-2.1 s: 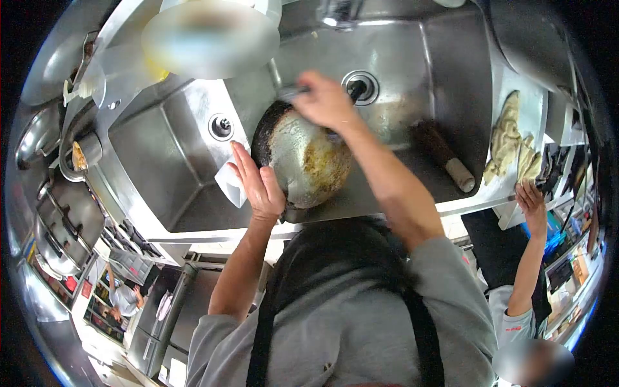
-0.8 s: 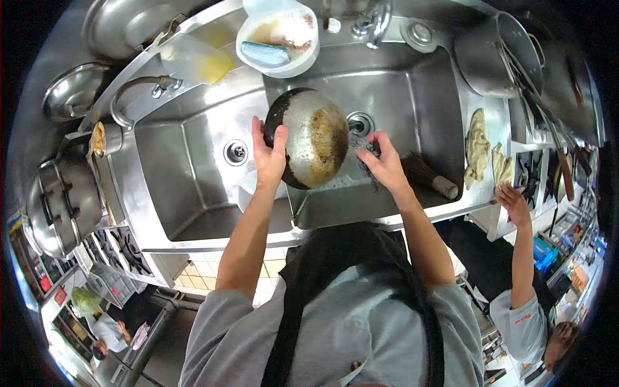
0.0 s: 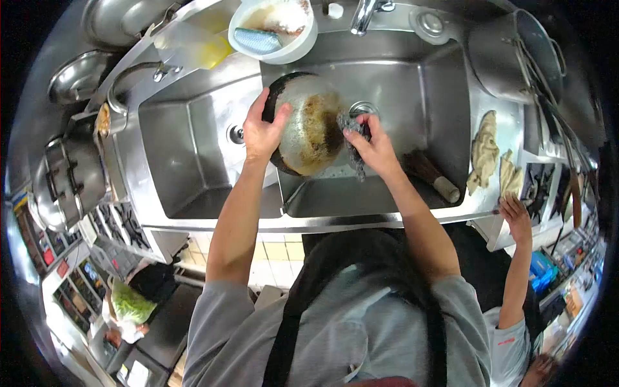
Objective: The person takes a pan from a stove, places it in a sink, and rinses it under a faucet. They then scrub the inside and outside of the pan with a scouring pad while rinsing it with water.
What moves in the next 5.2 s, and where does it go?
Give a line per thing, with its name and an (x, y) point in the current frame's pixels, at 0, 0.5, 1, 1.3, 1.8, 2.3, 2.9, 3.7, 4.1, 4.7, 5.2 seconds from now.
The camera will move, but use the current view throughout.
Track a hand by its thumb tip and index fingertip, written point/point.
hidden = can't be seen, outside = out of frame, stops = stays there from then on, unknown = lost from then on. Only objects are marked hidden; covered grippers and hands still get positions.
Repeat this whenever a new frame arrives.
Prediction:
stained metal frying pan: (305, 124) (311, 122) (301, 128) (300, 123) (301, 118) (301, 120) (299, 121) (296, 120) (299, 120) (294, 121) (292, 131)
steel wool scouring pad: (353, 130) (372, 123) (345, 146) (317, 133) (315, 137) (311, 128) (315, 82) (310, 109) (308, 131) (301, 97) (266, 81)
left hand: (288, 107)/(265, 91) (281, 104)/(265, 91) (267, 100)/(261, 87) (279, 98)/(276, 82) (279, 99)/(277, 81) (278, 101)/(276, 84) (276, 103)/(274, 85) (275, 102)/(275, 84) (275, 104)/(274, 85) (270, 103)/(273, 83) (266, 103)/(259, 76)
right hand: (347, 132)/(357, 122) (368, 130)/(375, 123) (334, 144)/(349, 137) (314, 144)/(324, 135) (311, 135)/(319, 130) (310, 131)/(318, 126) (311, 94)/(320, 95) (306, 112)/(315, 109) (305, 136)/(312, 126) (293, 102)/(304, 97) (268, 89)/(277, 82)

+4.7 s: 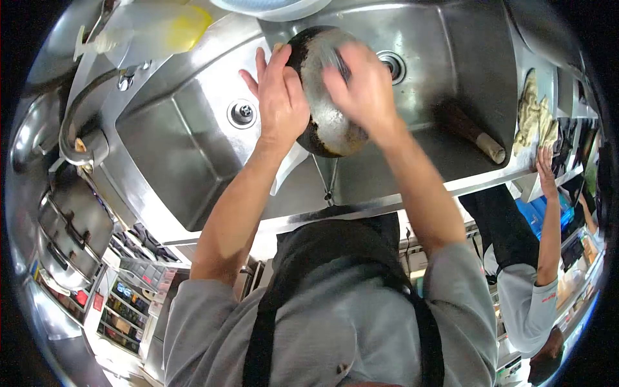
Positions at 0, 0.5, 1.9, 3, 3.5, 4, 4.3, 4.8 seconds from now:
stained metal frying pan: (328, 93) (328, 109) (343, 83) (328, 107) (325, 105) (342, 116) (349, 109) (351, 120)
steel wool scouring pad: (336, 61) (279, 45) (329, 97) outside outside (366, 92) (384, 86) (424, 170)
left hand: (290, 75)/(287, 46) (283, 76)/(264, 41) (281, 54)/(293, 26) (317, 85)/(313, 52) (320, 85)/(315, 54) (313, 80)/(308, 49) (312, 86)/(310, 54) (323, 79)/(316, 52)
right hand: (326, 70)/(339, 60) (285, 56)/(296, 44) (323, 113)/(342, 104) outside outside (364, 102)/(371, 76) (375, 104)/(383, 92) (418, 176)/(428, 165)

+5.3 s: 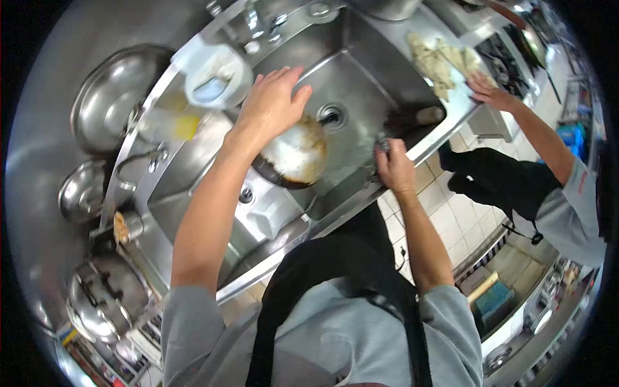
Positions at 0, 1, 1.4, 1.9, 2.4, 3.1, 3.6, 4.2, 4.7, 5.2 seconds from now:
steel wool scouring pad: (383, 147) (389, 143) (388, 138) (386, 139) (386, 139) (389, 136) stops
left hand: (306, 88)/(295, 69) (394, 117)/(358, 66) (387, 164)/(350, 109) (377, 184)/(343, 135) (366, 131)/(327, 83) (326, 43)/(389, 54) (340, 16)/(425, 50) (297, 30)/(379, 33) (339, 32)/(452, 67) (328, 33)/(458, 74)
right hand: (379, 150)/(386, 142) (383, 145)/(391, 142) (384, 143)/(390, 138) (384, 142)/(390, 139) (385, 142)/(391, 137) (386, 141)/(394, 137) (387, 140)/(394, 138) (389, 141)/(398, 138) (380, 142)/(386, 139) (398, 136)/(403, 136)

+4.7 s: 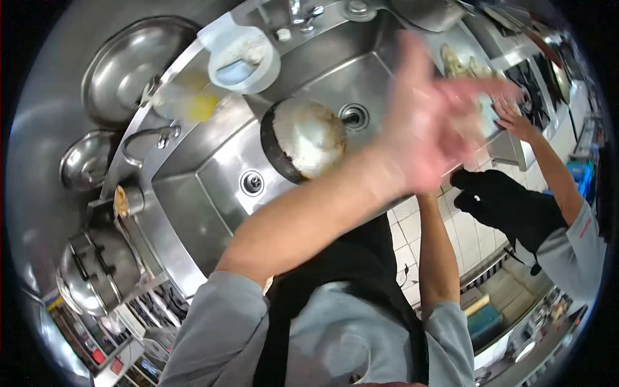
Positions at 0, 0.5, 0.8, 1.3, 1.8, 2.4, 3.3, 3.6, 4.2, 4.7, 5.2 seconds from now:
stained metal frying pan: (304, 140) (304, 140) (304, 140) (313, 144) (309, 141) (294, 128) (300, 119) (297, 118) (300, 120) (303, 128) (307, 123)
steel wool scouring pad: (414, 148) (414, 147) (415, 147) (415, 146) (413, 147) (312, 125) (283, 127) (321, 133) (308, 136) (347, 139) (350, 123)
left hand: (398, 37)/(502, 99) (390, 36)/(511, 111) (535, 208)/(523, 245) (295, 133)/(299, 120) (302, 127)/(302, 113) (283, 103)/(282, 92) (271, 95)/(273, 91) (273, 92)/(275, 88) (272, 92)/(275, 88) (288, 115)/(287, 105) (292, 115)/(287, 101)
right hand: (403, 153)/(410, 150) (422, 150)/(426, 150) (413, 150)/(419, 147) (408, 150)/(414, 147) (411, 149)/(418, 146) (306, 129)/(314, 116) (286, 140)/(286, 130) (312, 143)/(314, 131) (308, 142)/(308, 130) (342, 137)/(348, 135) (346, 118)/(350, 120)

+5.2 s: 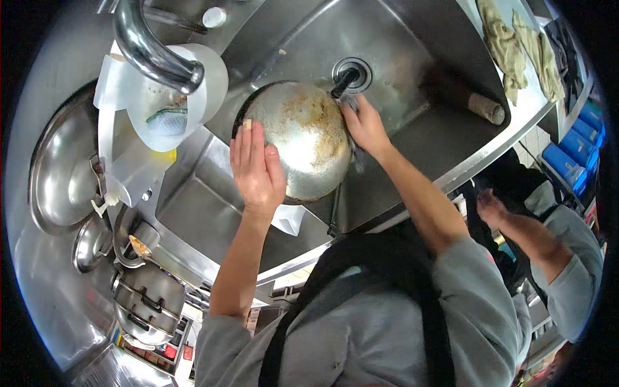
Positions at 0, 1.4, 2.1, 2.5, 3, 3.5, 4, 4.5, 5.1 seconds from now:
stained metal frying pan: (294, 141) (286, 138) (282, 146) (275, 148) (276, 147) (275, 148) (282, 145) stops
steel wool scouring pad: (351, 107) (270, 80) (245, 112) (257, 108) (276, 108) (289, 96) (243, 133) (314, 93) (314, 122)
left hand: (269, 147)/(256, 125) (287, 166)/(218, 140) (278, 176)/(219, 137) (275, 173)/(216, 139) (272, 175)/(213, 140) (267, 175)/(212, 140) (264, 183)/(209, 145) (261, 178)/(211, 140) (268, 162)/(233, 124)
right hand: (345, 104)/(350, 101) (277, 92)/(278, 82) (249, 118)/(259, 105) (258, 114)/(266, 102) (273, 125)/(283, 117) (288, 103)/(298, 96) (253, 140)/(257, 127) (318, 104)/(326, 99) (311, 130)/(317, 117)

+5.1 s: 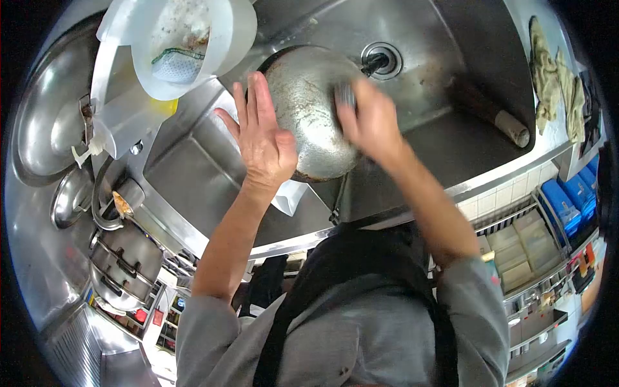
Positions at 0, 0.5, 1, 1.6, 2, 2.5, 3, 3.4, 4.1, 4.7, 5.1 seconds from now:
stained metal frying pan: (311, 113) (315, 113) (313, 113) (310, 114) (310, 113) (311, 113) (313, 115) (307, 109) (307, 109) (318, 119) (328, 109)
steel wool scouring pad: (344, 96) (338, 47) (320, 87) (362, 80) (358, 79) (336, 46) (281, 65) (392, 150) (315, 180) (370, 160) (336, 148)
left hand: (291, 127)/(255, 76) (295, 125)/(251, 77) (290, 122)/(242, 80) (279, 123)/(234, 80) unknown
right hand: (339, 104)/(348, 91) (337, 68)/(349, 60) (318, 99)/(333, 91) (354, 88)/(366, 87) (352, 89)/(362, 85) (332, 56)/(345, 52) (282, 75)/(295, 62) (375, 156)/(380, 144) (342, 212)/(332, 166) (370, 165)/(377, 128) (330, 159)/(338, 124)

